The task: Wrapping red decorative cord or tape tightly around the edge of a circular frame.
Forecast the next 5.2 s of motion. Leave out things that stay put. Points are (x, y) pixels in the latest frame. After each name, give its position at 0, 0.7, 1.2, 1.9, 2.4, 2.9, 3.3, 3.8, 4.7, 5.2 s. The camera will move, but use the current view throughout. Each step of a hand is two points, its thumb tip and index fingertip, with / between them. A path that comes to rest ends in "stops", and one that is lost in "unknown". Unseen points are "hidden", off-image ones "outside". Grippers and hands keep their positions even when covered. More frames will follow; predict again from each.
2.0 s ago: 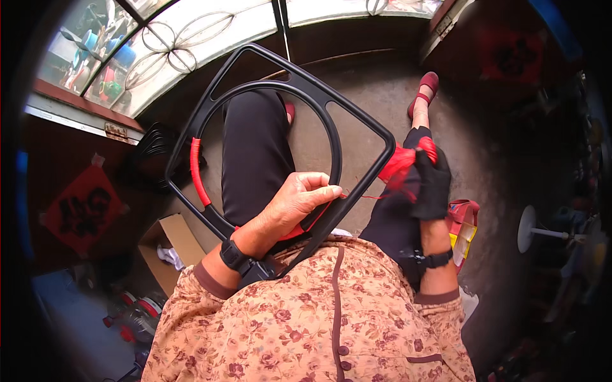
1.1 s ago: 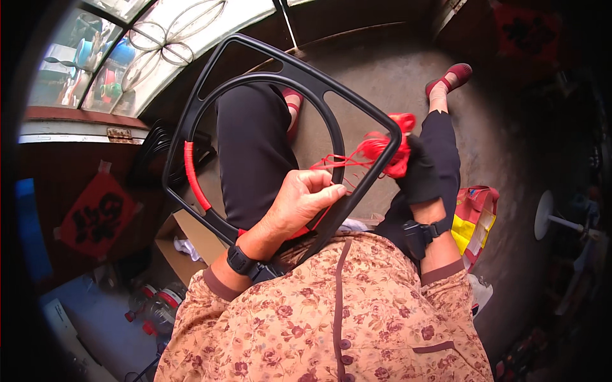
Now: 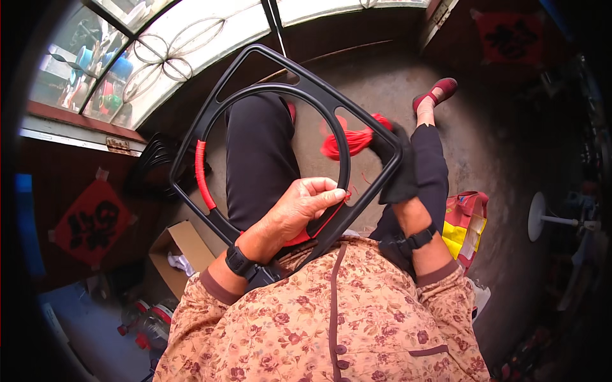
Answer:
bundle of red cord: (354, 139) (369, 195) (428, 184) (403, 175) (362, 179) (375, 150) (450, 225) (369, 134) (404, 169) (423, 205)
left hand: (342, 191)/(345, 197) (344, 201)/(352, 195) (335, 186)/(337, 194) (337, 190)/(331, 192) (342, 195)/(347, 195) (338, 189)/(341, 195) (328, 177)/(329, 178) (337, 186)/(336, 189) (335, 185)/(340, 193) (328, 179)/(328, 181)
right hand: (378, 135)/(375, 124) (384, 155)/(331, 146) (460, 149)/(441, 149) (406, 160)/(406, 150) (373, 138)/(316, 131) (401, 136)/(386, 132) (473, 199)/(456, 194) (379, 132)/(382, 122) (431, 149)/(411, 142) (436, 175)/(425, 170)

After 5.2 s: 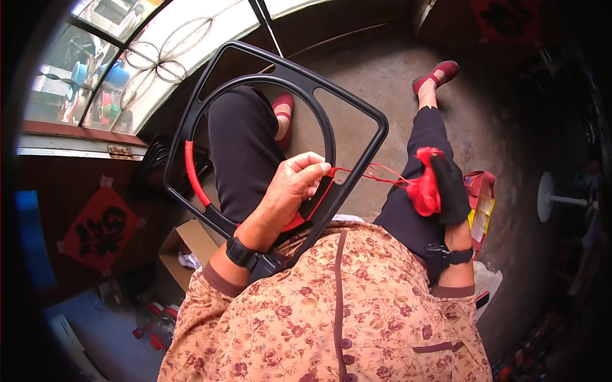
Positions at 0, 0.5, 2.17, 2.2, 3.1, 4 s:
black square frame with inner ring: (268, 153) (272, 152) (273, 150) (272, 150) (252, 159) (271, 150)
bundle of red cord: (426, 186) (322, 166) (323, 130) (313, 133) (460, 176) (305, 151)
left hand: (324, 164)/(325, 166) (333, 172)/(342, 168) (336, 170)/(344, 179) (337, 170)/(345, 178) (307, 162)/(314, 169) (333, 170)/(343, 169)
right hand: (437, 154)/(425, 150) (332, 126)/(306, 121) (361, 119)/(356, 112) (344, 121)/(339, 114) (480, 148)/(464, 138) (336, 118)/(318, 118)

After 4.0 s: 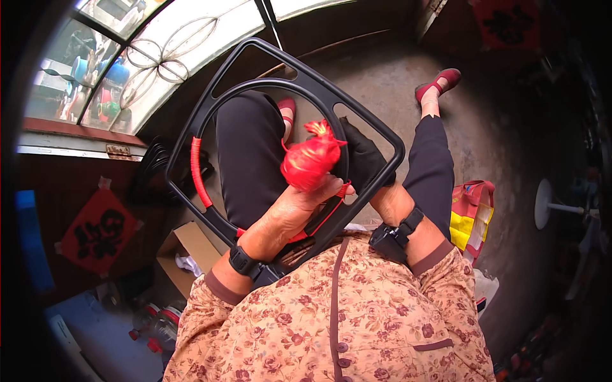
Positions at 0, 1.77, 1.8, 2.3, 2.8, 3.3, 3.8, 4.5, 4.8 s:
bundle of red cord: (312, 159) (421, 147) (411, 141) (356, 172) (453, 173) (427, 172) (335, 173) (449, 203) (453, 212)
left hand: (341, 180)/(350, 178) (330, 172)/(333, 174) (332, 174)/(337, 176) (339, 186)/(345, 180) (332, 174)/(336, 180) (331, 174)/(333, 172) (335, 179)/(342, 177) (334, 174)/(337, 174) (336, 174)/(340, 175)
right hand: (345, 126)/(326, 125) (428, 143)/(431, 140) (416, 135)/(417, 132) (356, 122)/(317, 129) (468, 153)/(452, 143) (439, 150)/(435, 140) (339, 144)/(318, 130) (463, 171)/(446, 166) (469, 187)/(454, 177)

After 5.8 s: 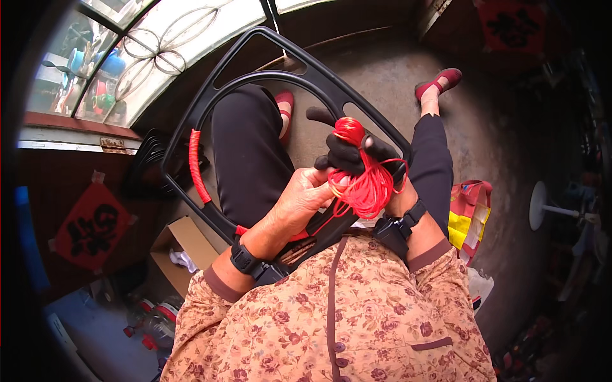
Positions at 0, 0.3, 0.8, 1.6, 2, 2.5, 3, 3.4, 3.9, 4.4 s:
black square frame with inner ring: (279, 151) (275, 151) (273, 155) (275, 153) (276, 153) (313, 147) (336, 144) stops
bundle of red cord: (365, 176) (386, 146) (435, 223) (402, 205) (396, 196) (418, 207) (430, 215) (433, 217) stops
left hand: (344, 181)/(351, 180) (342, 174)/(348, 181) (344, 169)/(351, 175) (344, 178)/(346, 183) (341, 170)/(345, 178) (250, 316)/(251, 321) (246, 338)/(256, 337) (236, 347)/(250, 337) (237, 344)/(248, 330) (245, 326)/(256, 321)
right hand: (360, 126)/(327, 127) (416, 132)/(396, 125) (443, 196)/(419, 201) (396, 193)/(390, 175) (410, 174)/(399, 172) (439, 178)/(433, 174) (455, 193)/(444, 185) (461, 192)/(447, 186) (457, 199)/(447, 188) (452, 199)/(447, 190)

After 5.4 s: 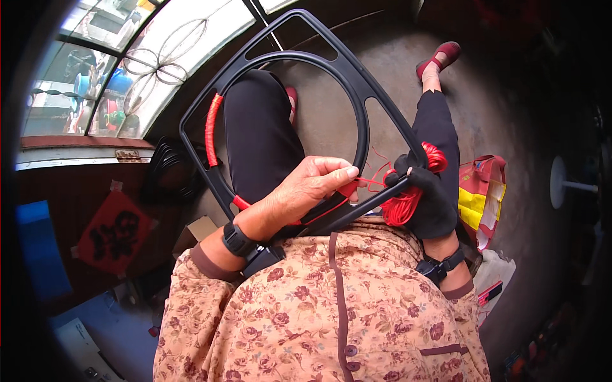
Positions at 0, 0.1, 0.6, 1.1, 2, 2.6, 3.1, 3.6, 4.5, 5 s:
black square frame with inner ring: (295, 134) (297, 132) (272, 147) (282, 141) (269, 142) (259, 146) (286, 138) (270, 145) (277, 144) (284, 141)
bundle of red cord: (407, 194) (409, 195) (406, 162) (357, 165) (439, 201) (485, 156) (322, 153) (361, 158) (417, 124) (371, 174)
left hand: (352, 171)/(360, 183) (357, 173)/(364, 185) (334, 164)/(341, 174) (352, 182)/(358, 184) (336, 156)/(341, 157) (325, 150)/(328, 154) (339, 168)/(352, 169) (341, 163)/(346, 173) (343, 165)/(343, 173) (346, 172)/(354, 176)
right hand: (414, 173)/(410, 168) (416, 171)/(409, 166) (412, 147)/(409, 138) (352, 129)/(329, 123) (462, 168)/(445, 165) (504, 153)/(492, 150) (344, 124)/(328, 117) (384, 138)/(367, 120) (426, 122)/(426, 112) (360, 137)/(336, 124)

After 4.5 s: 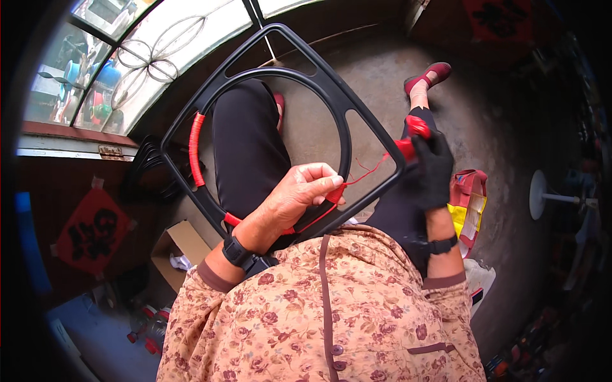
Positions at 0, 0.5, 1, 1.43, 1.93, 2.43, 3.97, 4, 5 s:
black square frame with inner ring: (274, 153) (281, 150) (260, 153) (268, 153) (275, 152) (262, 153) (262, 153) (264, 152) (273, 153)
bundle of red cord: (408, 140) (368, 187) (467, 195) (423, 161) (350, 182) (453, 190) (450, 180) (457, 189) (350, 183)
left hand: (340, 178)/(338, 185) (343, 184)/(348, 188) (323, 165)/(329, 173) (328, 170)/(328, 173) (340, 182)/(346, 176) (325, 168)/(328, 176) (328, 168)/(334, 178) (328, 168)/(334, 177) (333, 183)/(342, 175)
right hand: (417, 139)/(418, 129) (360, 151)/(336, 137) (487, 172)/(475, 165) (430, 149)/(432, 146) (363, 134)/(318, 128) (473, 163)/(459, 155) (463, 155)/(450, 158) (472, 163)/(461, 166) (355, 146)/(324, 136)

